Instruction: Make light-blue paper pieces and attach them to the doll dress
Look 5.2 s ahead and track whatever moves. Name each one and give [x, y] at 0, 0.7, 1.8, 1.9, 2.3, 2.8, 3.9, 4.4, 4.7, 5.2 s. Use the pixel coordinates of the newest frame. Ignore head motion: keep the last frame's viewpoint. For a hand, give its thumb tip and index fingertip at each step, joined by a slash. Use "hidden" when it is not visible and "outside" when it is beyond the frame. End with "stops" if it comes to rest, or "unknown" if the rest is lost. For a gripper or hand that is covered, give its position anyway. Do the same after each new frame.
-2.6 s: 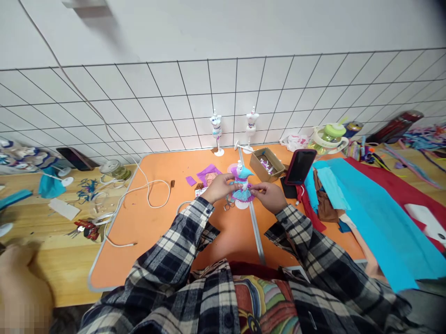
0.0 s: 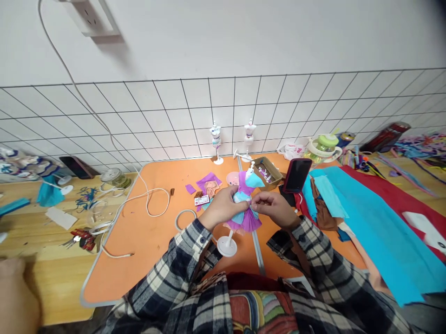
mini mannequin in blue and purple dress: [242, 199] [233, 201] [234, 201] [233, 200] [233, 200] [234, 202] [227, 201] [227, 196] [236, 200] [233, 199]
left hand: [247, 203]/[245, 201] [241, 196]/[236, 191] [241, 189]/[237, 192] [241, 189]/[237, 190] [245, 191]/[239, 186] [247, 194]/[240, 189] [241, 191]/[234, 186] [235, 189]/[229, 184] [241, 193]/[235, 186] [239, 199]/[236, 187]
right hand: [250, 206]/[251, 210] [248, 206]/[248, 207] [262, 229]/[258, 230] [262, 215]/[260, 217] [257, 205]/[254, 204] [254, 204]/[253, 204] [265, 205]/[253, 196] [266, 217]/[252, 209] [256, 213]/[250, 203] [266, 222]/[259, 216]

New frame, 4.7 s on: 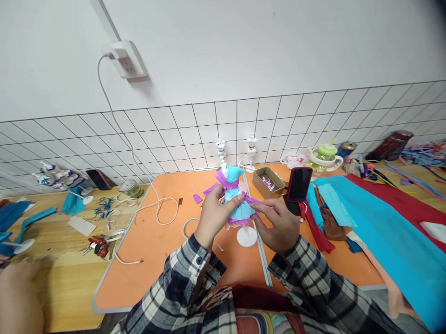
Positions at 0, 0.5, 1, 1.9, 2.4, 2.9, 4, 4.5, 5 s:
white tape roll: [192, 229] [192, 229] [192, 229] [192, 229] [192, 229] [192, 229] [209, 230] [231, 229] [237, 225]
small scissors: hidden hidden hidden [229, 220] [229, 220] hidden [237, 249] [241, 249] [241, 249]
left hand: [243, 195]/[238, 191] [242, 202]/[239, 192] [244, 199]/[244, 191] [217, 212]/[222, 206] [228, 220]/[232, 218] [231, 230]/[235, 219] [206, 238]/[209, 232] [222, 225]/[225, 219] [229, 214]/[226, 227]
right hand: [257, 214]/[252, 206] [270, 226]/[263, 221] [245, 235]/[240, 237] [247, 217]/[244, 217] unknown

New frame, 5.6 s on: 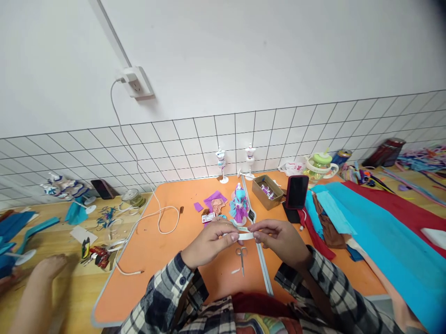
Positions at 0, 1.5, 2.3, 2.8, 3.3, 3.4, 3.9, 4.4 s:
white tape roll: [242, 236] [219, 244] [206, 240] stops
short white tape strip: [236, 271] [236, 271] [233, 271] [232, 270] [237, 257] [240, 248] [237, 243] [240, 246]
left hand: [241, 234]/[243, 247] [229, 245]/[230, 256] [235, 272]/[241, 255] [234, 270]/[234, 254] [235, 258]/[235, 258] [237, 252]/[237, 253] [242, 249]/[242, 239] [242, 254]/[245, 250]
right hand: [254, 234]/[251, 232] [255, 233]/[248, 231] [244, 256]/[239, 230] [254, 235]/[248, 218] [248, 248]/[250, 229] [244, 248]/[249, 229] [256, 226]/[261, 213] [273, 194]/[274, 184]

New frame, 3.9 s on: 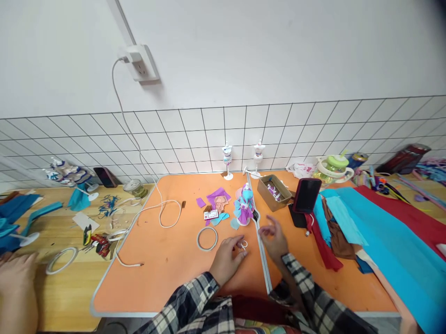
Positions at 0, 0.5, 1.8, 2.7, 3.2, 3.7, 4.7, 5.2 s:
short white tape strip: [242, 247] [245, 251] [248, 240] [246, 241] [243, 238] [252, 240] [257, 245] [253, 245]
left hand: [245, 251]/[246, 240] [245, 256]/[249, 252] [249, 240]/[250, 244] [248, 241]/[247, 243] [242, 236]/[240, 240] [247, 244]/[245, 248] [259, 266]/[260, 247] [256, 251]/[258, 251]
right hand: [261, 228]/[267, 215] [280, 195]/[282, 184] [259, 252]/[246, 239] [255, 254]/[246, 241] [256, 256]/[247, 238] [263, 250]/[263, 236] [262, 261]/[260, 240] [262, 262]/[258, 241]

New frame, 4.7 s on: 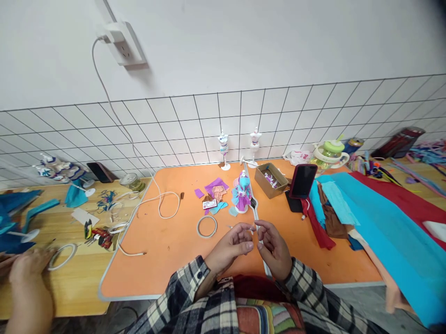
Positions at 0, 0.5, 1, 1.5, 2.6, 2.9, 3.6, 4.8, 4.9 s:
short white tape strip: [253, 228] [249, 228] [250, 231] [249, 235] [251, 222] [256, 225] hidden [263, 208] [265, 207]
left hand: [255, 248]/[256, 231] [252, 234]/[255, 234] [245, 225]/[254, 231] [259, 243]/[256, 235] [245, 225]/[243, 229] [245, 225]/[252, 234] [237, 221]/[239, 211] [267, 215]/[264, 208] [265, 218]/[264, 203]
right hand: [259, 244]/[256, 225] [258, 245]/[254, 225] [257, 244]/[253, 227] [254, 247]/[251, 228] [256, 244]/[254, 219] [254, 243]/[254, 217] [263, 226]/[260, 215] [269, 203]/[268, 206] [270, 202]/[269, 204]

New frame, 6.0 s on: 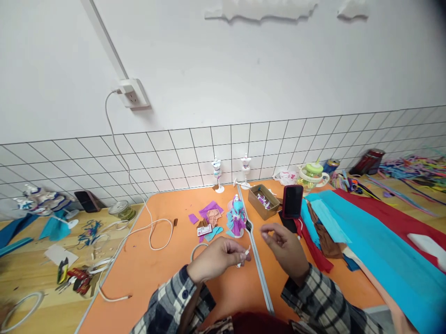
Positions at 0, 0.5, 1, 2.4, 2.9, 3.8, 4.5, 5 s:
short white tape strip: [247, 252] [243, 261] [231, 263] hidden hidden hidden hidden hidden
left hand: [251, 255]/[251, 262] [246, 266]/[247, 268] [229, 265]/[231, 270] [220, 261]/[225, 272] [257, 256]/[255, 251] [252, 267]/[248, 281] [241, 263]/[241, 255] [241, 266]/[242, 260]
right hand: [262, 237]/[259, 232] [246, 260]/[243, 262] [259, 255]/[252, 253] [262, 247]/[263, 250] [259, 248]/[260, 252] [250, 269]/[245, 261] [254, 256]/[250, 257] [247, 259]/[245, 262]

